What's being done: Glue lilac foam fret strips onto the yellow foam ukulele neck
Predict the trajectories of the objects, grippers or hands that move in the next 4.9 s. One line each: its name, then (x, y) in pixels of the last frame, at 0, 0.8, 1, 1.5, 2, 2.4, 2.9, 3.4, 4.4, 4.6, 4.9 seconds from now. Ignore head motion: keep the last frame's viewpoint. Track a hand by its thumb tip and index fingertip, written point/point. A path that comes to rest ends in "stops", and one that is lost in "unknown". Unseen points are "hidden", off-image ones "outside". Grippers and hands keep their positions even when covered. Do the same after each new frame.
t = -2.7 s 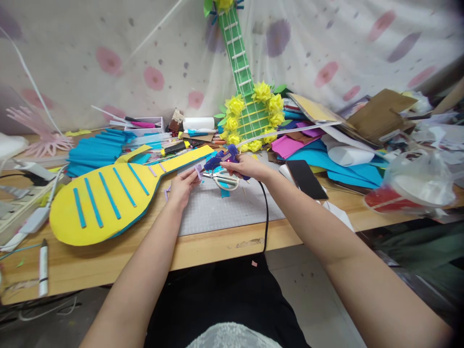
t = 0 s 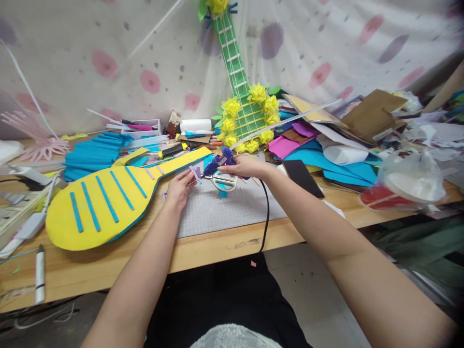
blue hot glue gun: (225, 159) (265, 163) stops
left hand: (195, 172)/(193, 170) (191, 169)/(188, 171) (192, 169)/(189, 171) (191, 169)/(188, 173) (193, 170)/(190, 171) (190, 168)/(189, 166) (199, 170)/(197, 178) (207, 176)/(205, 178) (200, 172)/(197, 177) (195, 169)/(198, 176) (195, 168)/(197, 175)
right hand: (218, 170)/(228, 174) (257, 166)/(262, 168) (258, 172)/(270, 165) (251, 185)/(262, 186) (195, 172)/(199, 175) (199, 171)/(202, 180) (200, 174)/(205, 183) (206, 171)/(209, 177) (200, 173)/(206, 181) stops

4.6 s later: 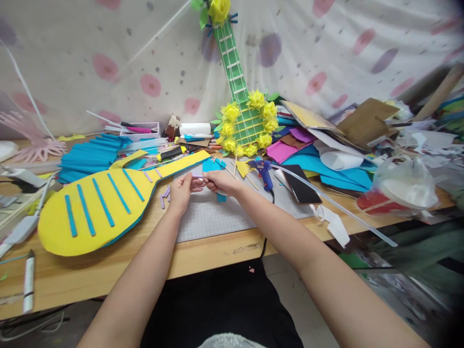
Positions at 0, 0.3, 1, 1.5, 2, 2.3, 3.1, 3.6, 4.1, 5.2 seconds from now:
white-handled scissors: (218, 184) (218, 184) (218, 184) (217, 183) (229, 185) (224, 170) (198, 182) (203, 182) (205, 180) (202, 183)
small lilac strip: (198, 179) (198, 182) (195, 181) (190, 178) (185, 177) (186, 177) (190, 182) stops
left hand: (194, 173)/(196, 180) (194, 172)/(195, 179) (195, 174)/(194, 179) (185, 175)/(187, 176) (183, 174)/(184, 174) (183, 174)/(185, 175) (186, 172)/(187, 175) (186, 173)/(188, 175) (185, 170)/(189, 176) (183, 170)/(188, 177)
right hand: (201, 174)/(207, 182) (201, 176)/(205, 184) (195, 175)/(198, 185) (218, 187)/(223, 179) (232, 186)/(238, 190) (220, 181)/(228, 175) (195, 190)/(206, 184) (199, 192)/(208, 185) (201, 186)/(213, 184) (199, 190)/(211, 185)

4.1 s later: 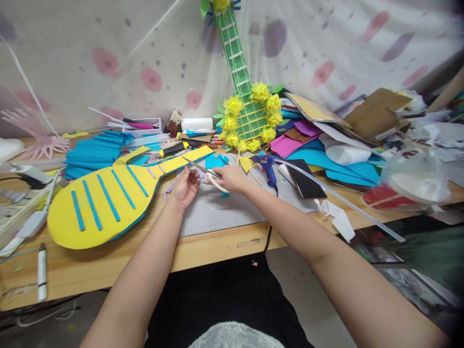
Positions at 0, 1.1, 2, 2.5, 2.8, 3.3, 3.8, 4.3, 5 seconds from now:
white-handled scissors: (208, 175) (205, 178) (206, 178) (208, 176) (206, 179) (205, 178) (210, 171) (209, 176) (224, 169)
left hand: (188, 165)/(192, 171) (186, 165)/(191, 171) (192, 169)/(191, 176) (188, 163)/(190, 179) (188, 164)/(190, 181) (189, 164)/(189, 182) (189, 164)/(193, 171) (193, 166)/(193, 170) (191, 166)/(188, 170)
right hand: (204, 181)/(215, 179) (202, 184)/(214, 180) (203, 186)/(214, 179) (206, 184)/(216, 178) (205, 188)/(215, 180) (204, 187)/(215, 179) (208, 180)/(219, 175) (206, 184)/(217, 180) (220, 174)/(228, 175)

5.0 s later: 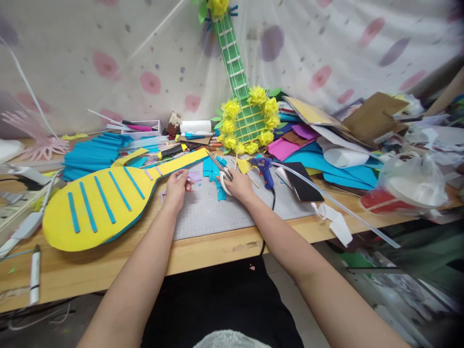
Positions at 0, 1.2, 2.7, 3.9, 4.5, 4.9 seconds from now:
white-handled scissors: (221, 171) (211, 185) (214, 186) stops
small lilac strip: (186, 177) (195, 182) (197, 181) (198, 180) stops
left hand: (188, 168)/(185, 172) (200, 183)/(201, 182) (198, 182)/(201, 187) (198, 182)/(203, 186) (199, 178)/(199, 180) (200, 179)/(202, 179)
right hand: (218, 176)/(226, 178) (209, 193)/(217, 188) (211, 194)/(220, 190) (212, 193)/(221, 188) (214, 188)/(223, 187) (211, 193)/(221, 189)

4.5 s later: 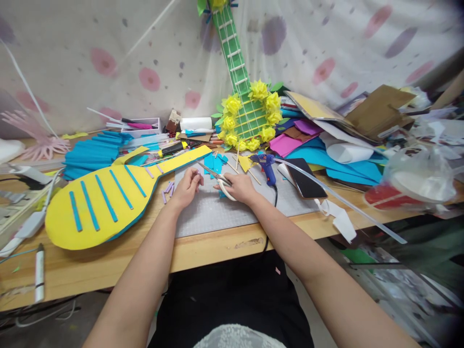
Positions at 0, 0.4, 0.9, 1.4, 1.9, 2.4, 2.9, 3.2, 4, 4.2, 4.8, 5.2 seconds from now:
blue hot glue gun: (267, 164) (267, 164) (267, 164) (267, 164) (267, 164) (267, 164) (267, 164) (267, 164) (266, 163) (266, 161) (266, 150) (271, 143)
small lilac strip: (198, 175) (200, 176) (199, 176) (199, 176) (199, 177) (198, 176) (188, 173) (188, 174) (186, 176) (185, 173) (193, 176) (192, 174)
left hand: (200, 176)/(200, 178) (201, 177)/(203, 176) (201, 176)/(203, 178) (202, 175)/(201, 181) (202, 174)/(202, 181) (203, 175)/(203, 181) (190, 167)/(191, 174) (185, 164)/(181, 177) (182, 167)/(183, 171) (186, 167)/(184, 171) (193, 168)/(195, 168) (191, 168)/(193, 167)
right hand: (215, 185)/(225, 185) (212, 190)/(222, 187) (213, 189)/(222, 186) (212, 190)/(223, 187) (213, 190)/(222, 186) (213, 191)/(223, 188) (225, 180)/(229, 176) (223, 181)/(226, 174) (262, 172)/(269, 167) (262, 169)/(266, 167) (263, 158)/(267, 157) (265, 151)/(266, 153)

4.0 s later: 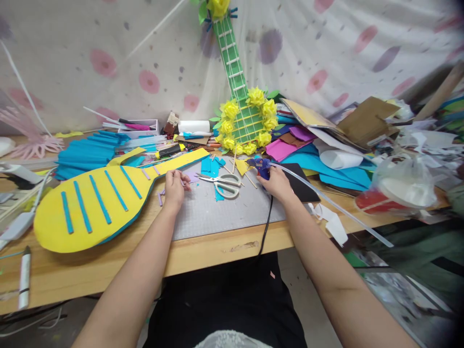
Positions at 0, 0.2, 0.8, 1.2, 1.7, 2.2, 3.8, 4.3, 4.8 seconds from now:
blue hot glue gun: (262, 167) (262, 165) (262, 154) (267, 148) (256, 150) (243, 153) hidden (247, 159) (249, 158)
yellow foam ukulele with blue stripes: (104, 201) (104, 201) (104, 201) (104, 201) (104, 201) (104, 201) (104, 201) (108, 198) (105, 191)
small lilac strip: (183, 178) (182, 176) (190, 178) (189, 177) (169, 175) (185, 178) hidden hidden hidden
left hand: (179, 169)/(180, 173) (183, 169)/(181, 173) (190, 171)/(192, 170) (188, 171)/(190, 169) (169, 167)/(170, 166) (189, 180)/(190, 175) (254, 163)/(256, 148) (165, 164)/(158, 157) (167, 183)/(163, 162)
right hand: (258, 176)/(264, 171) (258, 173)/(262, 171) (260, 163)/(263, 161) (261, 155)/(262, 157) (252, 157)/(254, 158) (236, 157)/(237, 159) unknown

